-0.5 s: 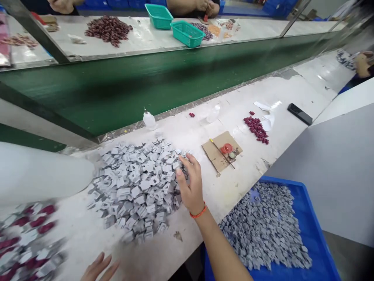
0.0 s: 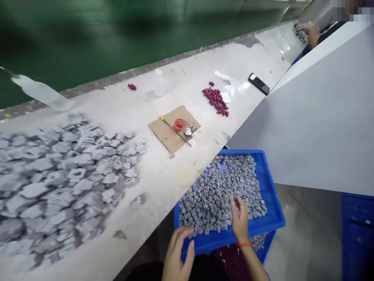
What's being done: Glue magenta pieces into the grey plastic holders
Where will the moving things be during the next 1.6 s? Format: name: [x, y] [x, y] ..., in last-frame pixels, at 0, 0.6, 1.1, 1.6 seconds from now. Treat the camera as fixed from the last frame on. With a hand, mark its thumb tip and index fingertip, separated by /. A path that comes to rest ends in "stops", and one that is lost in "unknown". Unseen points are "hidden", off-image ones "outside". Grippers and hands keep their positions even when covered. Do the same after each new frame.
left hand: [189, 239]/[190, 231] [206, 197]/[196, 194] [211, 196]/[202, 192] [207, 192]/[202, 190]
right hand: [233, 202]/[232, 196] [220, 183]/[223, 178] [215, 185]/[217, 180] [213, 187]/[212, 185]

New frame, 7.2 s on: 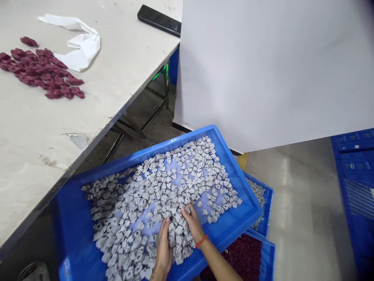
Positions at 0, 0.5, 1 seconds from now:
handful of grey plastic holders: [178, 232] [188, 234] hidden
left hand: [168, 218]/[168, 216] [171, 231]/[179, 228] unknown
right hand: [182, 208]/[182, 204] [187, 224]/[185, 220] unknown

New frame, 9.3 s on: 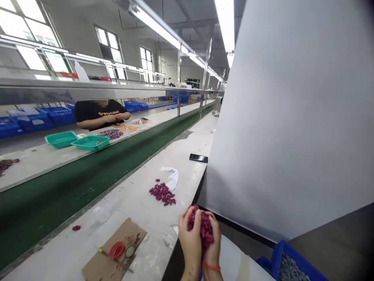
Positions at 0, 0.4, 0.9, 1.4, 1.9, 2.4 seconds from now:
handful of magenta pieces: [202, 226] [158, 194] [154, 185] [159, 190] [166, 174] [165, 174]
pile of magenta pieces: [162, 194] [162, 194] [162, 194] [163, 196] [169, 179] [170, 181]
left hand: [196, 210]/[192, 207] [154, 187]/[153, 187] [155, 186]/[151, 181] [163, 198]/[152, 184] [166, 176]/[162, 168] [158, 172]/[155, 167]
right hand: [209, 217]/[203, 215] [165, 187]/[164, 187] [161, 177]/[159, 175] [166, 192]/[171, 185] [171, 175]/[177, 171] [147, 195]/[145, 192]

